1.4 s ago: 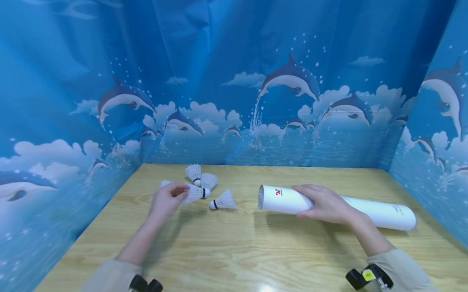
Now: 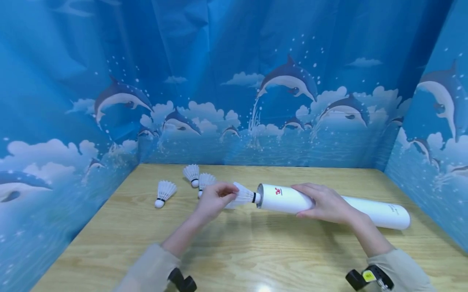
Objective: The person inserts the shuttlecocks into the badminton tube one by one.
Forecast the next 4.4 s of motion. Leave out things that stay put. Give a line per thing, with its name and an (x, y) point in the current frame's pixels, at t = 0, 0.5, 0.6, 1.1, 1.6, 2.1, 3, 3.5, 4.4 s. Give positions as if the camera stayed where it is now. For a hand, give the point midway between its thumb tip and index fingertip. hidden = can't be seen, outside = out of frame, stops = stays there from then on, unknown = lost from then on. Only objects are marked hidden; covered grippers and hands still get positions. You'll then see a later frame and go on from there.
white shuttlecock: (245, 196) (252, 197) (253, 197) (255, 198) (257, 197) (256, 197) (261, 192) hidden hidden
left hand: (237, 194) (247, 196) (247, 196) (252, 197) (255, 197) (254, 198) (261, 198) (263, 200) (234, 193)

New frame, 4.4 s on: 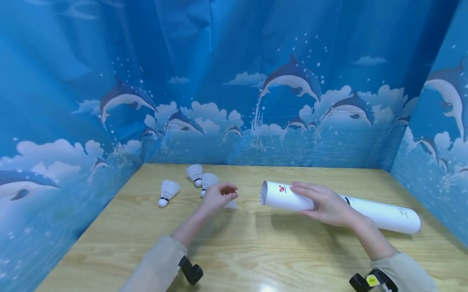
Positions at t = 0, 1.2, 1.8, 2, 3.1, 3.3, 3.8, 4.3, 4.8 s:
white shuttlecock: (227, 203) (223, 203) (219, 207) (221, 206) (247, 190) (252, 190) (260, 191) (261, 191) (264, 191)
left hand: (237, 193) (228, 195) (223, 198) (222, 196) (235, 190) (239, 190) (252, 191) (257, 193) (260, 194)

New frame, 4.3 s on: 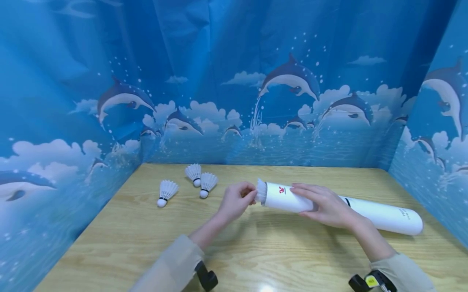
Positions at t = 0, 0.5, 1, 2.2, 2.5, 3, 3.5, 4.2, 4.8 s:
left hand: (256, 192) (259, 194) (265, 198) (264, 199) (255, 194) (226, 188) (188, 180) (165, 178) (167, 185)

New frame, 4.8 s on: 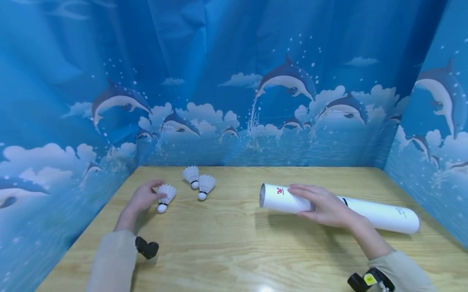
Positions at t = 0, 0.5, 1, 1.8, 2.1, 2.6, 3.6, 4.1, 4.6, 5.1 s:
white shuttlecock: (166, 197) (167, 202) (175, 203) (203, 198) (217, 196) (233, 200) (257, 191) (260, 193) (261, 193) hidden
left hand: (164, 188) (169, 192) (173, 194) (197, 190) (209, 192) (225, 195) (249, 191) (255, 195) (259, 197) (263, 199)

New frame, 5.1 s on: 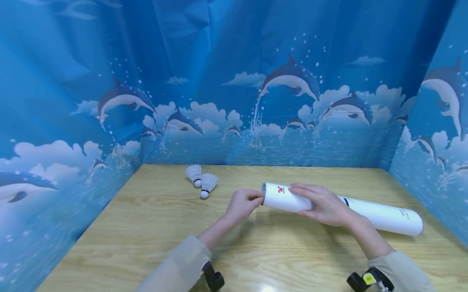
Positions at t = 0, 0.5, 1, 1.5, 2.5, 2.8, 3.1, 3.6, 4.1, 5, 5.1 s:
white shuttlecock: (208, 184) (208, 184) (208, 184) (208, 184) (208, 184) (208, 184) (209, 184) (209, 187) (209, 190) (227, 190) (230, 190)
white shuttlecock: (195, 174) (195, 174) (195, 174) (195, 174) (195, 174) (195, 174) (195, 171) (190, 172) (177, 182) (178, 188) (178, 188)
left hand: (264, 198) (265, 199) (266, 200) (240, 193) (201, 174) (202, 174) (204, 175) (206, 179) (206, 181) (221, 186) (223, 186)

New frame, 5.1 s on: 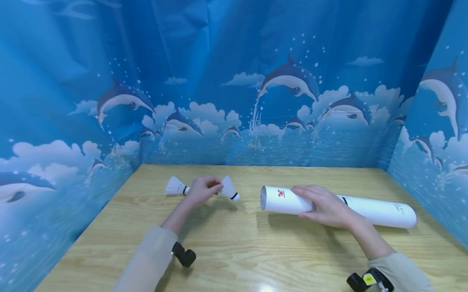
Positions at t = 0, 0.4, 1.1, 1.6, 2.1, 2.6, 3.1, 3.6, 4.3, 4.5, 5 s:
white shuttlecock: (230, 189) (239, 189) (254, 192) (260, 193) (261, 192) (263, 191) hidden hidden hidden hidden hidden
left hand: (223, 186) (230, 188) (246, 194) (256, 197) (259, 198) (263, 201) (264, 204) (264, 205) (265, 206) (261, 204) (230, 193)

